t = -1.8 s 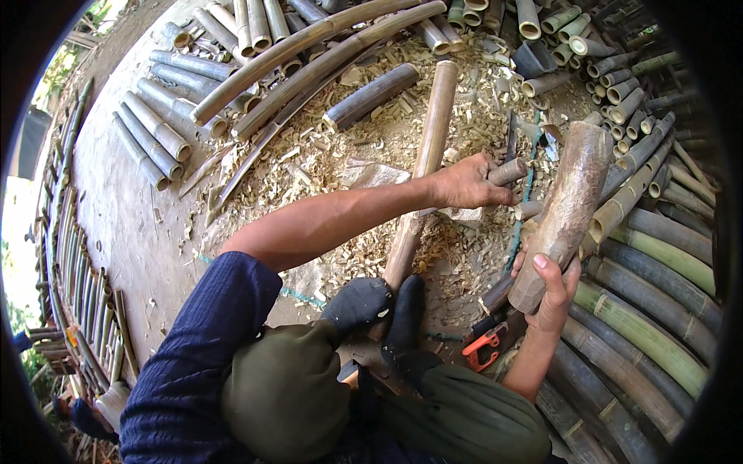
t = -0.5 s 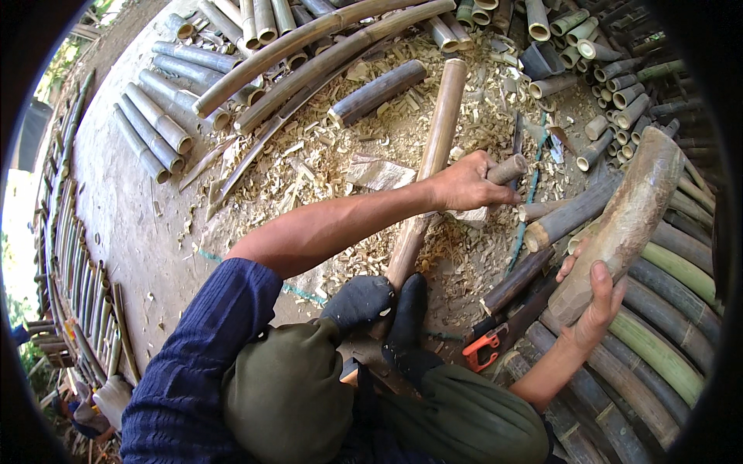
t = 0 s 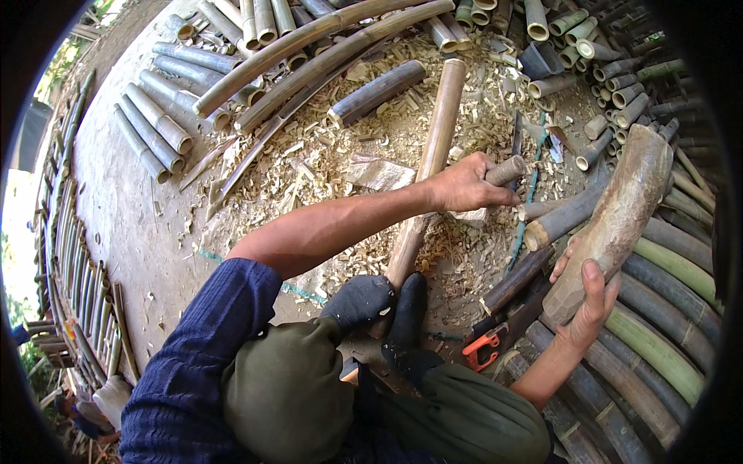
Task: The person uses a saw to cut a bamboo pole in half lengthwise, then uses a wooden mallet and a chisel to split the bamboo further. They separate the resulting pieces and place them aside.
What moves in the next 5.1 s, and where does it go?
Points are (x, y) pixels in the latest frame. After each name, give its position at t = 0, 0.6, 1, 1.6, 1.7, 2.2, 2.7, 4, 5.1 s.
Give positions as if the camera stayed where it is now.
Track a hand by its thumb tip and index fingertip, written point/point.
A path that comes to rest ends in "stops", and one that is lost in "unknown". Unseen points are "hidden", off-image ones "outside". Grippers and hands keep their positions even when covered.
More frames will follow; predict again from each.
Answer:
wooden club mallet: (615, 224) (525, 150) (599, 121) (531, 148) (572, 149) (594, 250) (449, 318) (515, 265) (678, 190)
wooden-handled chisel: (470, 187) (456, 184) (462, 178) (461, 181) (461, 181) (469, 176) (350, 167) (482, 151) (476, 146)
left hand: (518, 202)/(496, 205) (501, 201)/(490, 201) (501, 192)/(489, 187) (500, 191)/(482, 194) (495, 190)/(483, 193) (500, 172)/(499, 158) (380, 162)/(370, 158) (531, 161)/(512, 167) (520, 154)/(505, 159)
right hand: (593, 262)/(586, 235) (542, 206)/(567, 170) (590, 179)/(606, 153) (540, 209)/(564, 163) (567, 215)/(592, 171) (551, 288)/(569, 260) (429, 262)/(447, 240) (490, 301)/(516, 270) (662, 196)/(681, 182)

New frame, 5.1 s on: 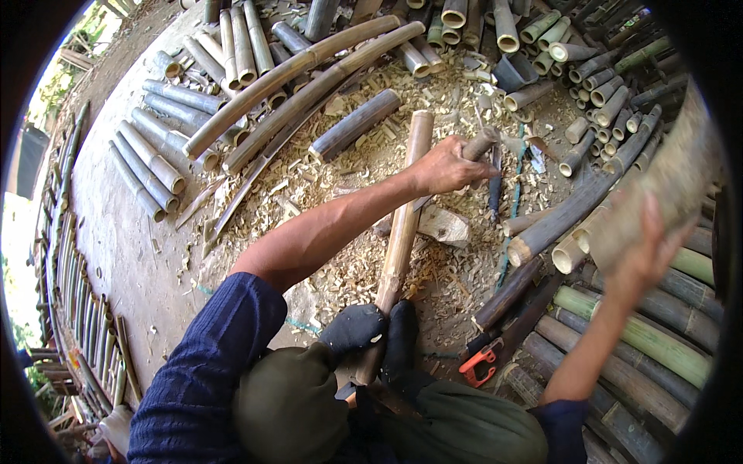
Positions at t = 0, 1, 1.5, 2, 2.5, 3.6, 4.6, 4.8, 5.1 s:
wooden club mallet: (659, 186) (592, 175) (612, 226) (574, 229) (643, 153) (427, 65) (523, 121) (529, 102) (460, 11)
wooden-handled chisel: (453, 172) (463, 161) (375, 129) (356, 153) (365, 140) (399, 153) (358, 121) (359, 119) (398, 98)
left hand: (496, 174)/(482, 180) (478, 158)/(467, 162) (398, 88)/(398, 109) (352, 107)/(368, 123) (383, 100)/(386, 114) (451, 132)/(449, 137) (353, 86)/(362, 97) (360, 84)/(365, 96) (423, 76)/(420, 92)
right hand: (641, 196)/(663, 176) (585, 213)/(598, 172) (601, 261)/(625, 224) (569, 263)/(596, 220) (628, 223)/(662, 168) (474, 139)/(459, 46) (534, 187)/(561, 112) (544, 169)/(573, 89) (488, 71)/outside

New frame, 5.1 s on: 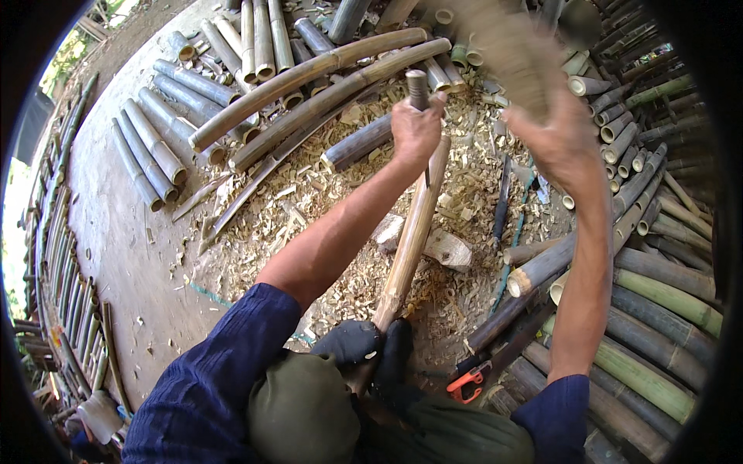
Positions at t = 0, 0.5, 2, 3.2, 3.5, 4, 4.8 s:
tan bamboo pole: (409, 251) (409, 251) (409, 251) (409, 251) (402, 258) (412, 226) (412, 232)
wooden club mallet: (511, 52) (484, 79) (482, 162) stops
wooden-handled chisel: (420, 122) (423, 127) (339, 201) (322, 273) (322, 273) (308, 235) (422, 230)
long thin bamboo strip: hidden hidden (421, 211) (457, 183) (359, 129) (220, 186) (220, 186)
left hand: (441, 98)/(436, 114) (440, 102)/(436, 114) (357, 199)/(351, 189) (444, 171)/(432, 184) (366, 101)/(360, 111) (323, 192)/(316, 183) (444, 183)/(419, 167)
right hand: (517, 111)/(528, 33) (508, 134)/(506, 65) (429, 148)/(434, 151) (484, 187)/(477, 184) (383, 307)/(396, 304) (379, 293)/(406, 280) (464, 180)/(486, 176)

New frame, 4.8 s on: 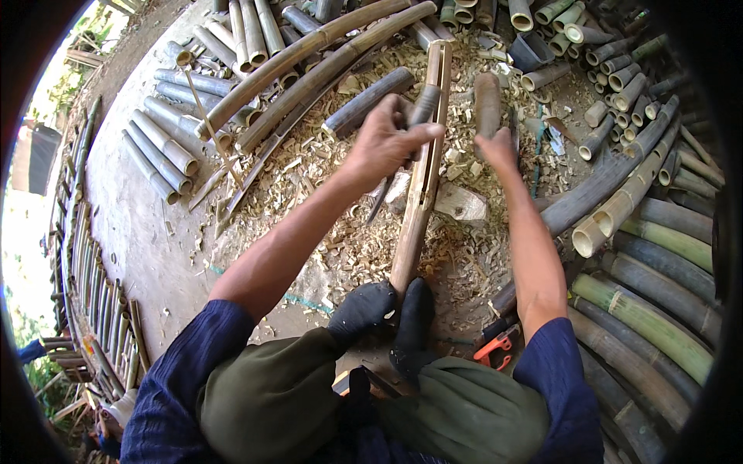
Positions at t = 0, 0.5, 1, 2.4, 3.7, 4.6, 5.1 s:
wooden club mallet: (488, 114) (581, 162) (581, 181) (634, 224) (585, 207) (474, 199) (484, 238)
wooden-handled chisel: (401, 151) (461, 210) (456, 221) (456, 326) (422, 233) (383, 230) (361, 229)
left hand: (441, 126)/(418, 117) (517, 214)/(491, 222) (507, 225)/(479, 230) (467, 349)/(474, 344) (475, 217)/(463, 221) (410, 195)/(403, 208) (362, 184)/(357, 202)
right hand: (477, 136)/(499, 132) (580, 162)/(563, 154) (572, 214)/(562, 180) (606, 292)/(647, 223) (567, 279)/(610, 206) (485, 255)/(509, 169) (469, 268)/(511, 238)

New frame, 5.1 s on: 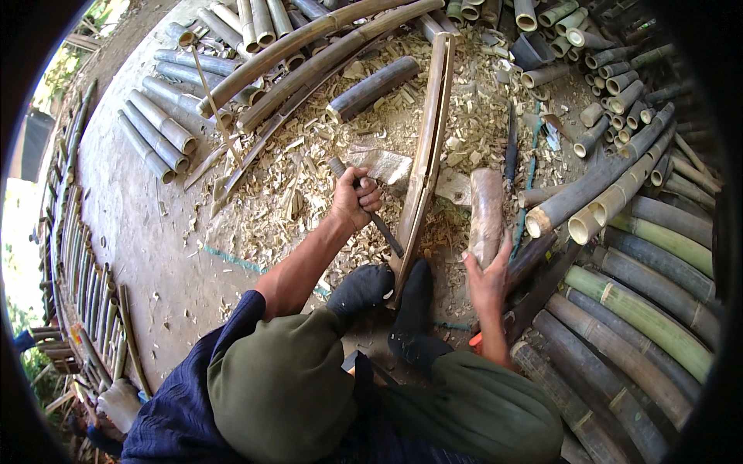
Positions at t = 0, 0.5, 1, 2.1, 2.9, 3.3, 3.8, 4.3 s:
wooden club mallet: (485, 220) (479, 223) (479, 223) (480, 252) (632, 174) (603, 119) (559, 178) (563, 187)
wooden-handled chisel: (365, 206) (366, 201) (322, 200) (465, 142) (460, 158) (453, 158) (450, 244) (406, 136)
short bamboo sliver: hidden (413, 246) (436, 278) hidden hidden hidden hidden hidden
left hand: (363, 166)/(357, 183) (369, 163)/(363, 181) (322, 162)/(319, 176) (505, 147)/(489, 151) (497, 171)/(481, 172) (489, 168)/(477, 171) (475, 264)/(480, 250) (426, 107)/(430, 129)
right hand: (468, 251)/(509, 224) (420, 197)/(433, 203) (446, 277)/(464, 278) (463, 270)/(485, 241) (561, 197)/(625, 151) (552, 162)/(609, 99) (541, 218)/(585, 159) (543, 234)/(592, 168)

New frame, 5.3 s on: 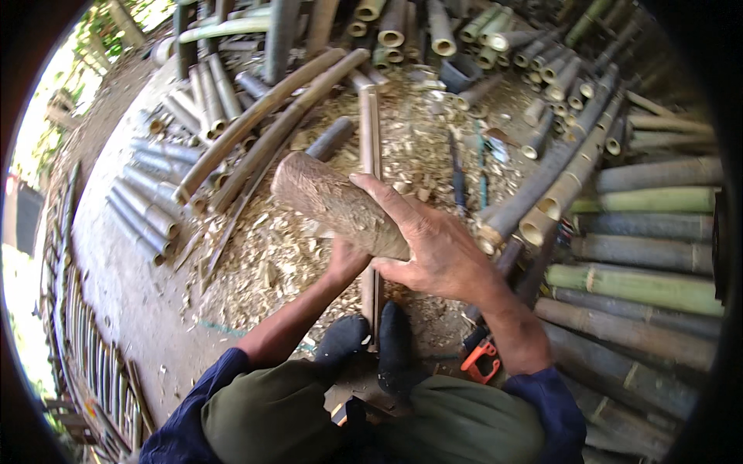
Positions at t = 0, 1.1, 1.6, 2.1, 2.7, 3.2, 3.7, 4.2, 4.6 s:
tan bamboo pole: (371, 220) (373, 225) (372, 222) (378, 220) (373, 237) (376, 255) (377, 256) (378, 260) (377, 262)
wooden club mallet: (342, 209) (434, 313) stops
curved-blade knife: hidden hidden hidden hidden (537, 284) (505, 291) (403, 310) (408, 258) (406, 314)
left hand: (379, 235)/(378, 220) (379, 291)/(362, 273) (379, 295)/(362, 276) (387, 293)/(369, 273) (379, 312)/(365, 287) (385, 285)/(366, 268) (388, 287)/(373, 281) (388, 293)/(375, 283) (384, 299)/(373, 288)
right hand: (383, 260)/(371, 169) (522, 290)/(538, 287) (521, 282)/(529, 283) (525, 280)/(536, 279) (541, 278)/(545, 279) (518, 268)/(512, 249) (402, 292)/(393, 288) (410, 241)/(403, 235) (405, 295)/(397, 290)

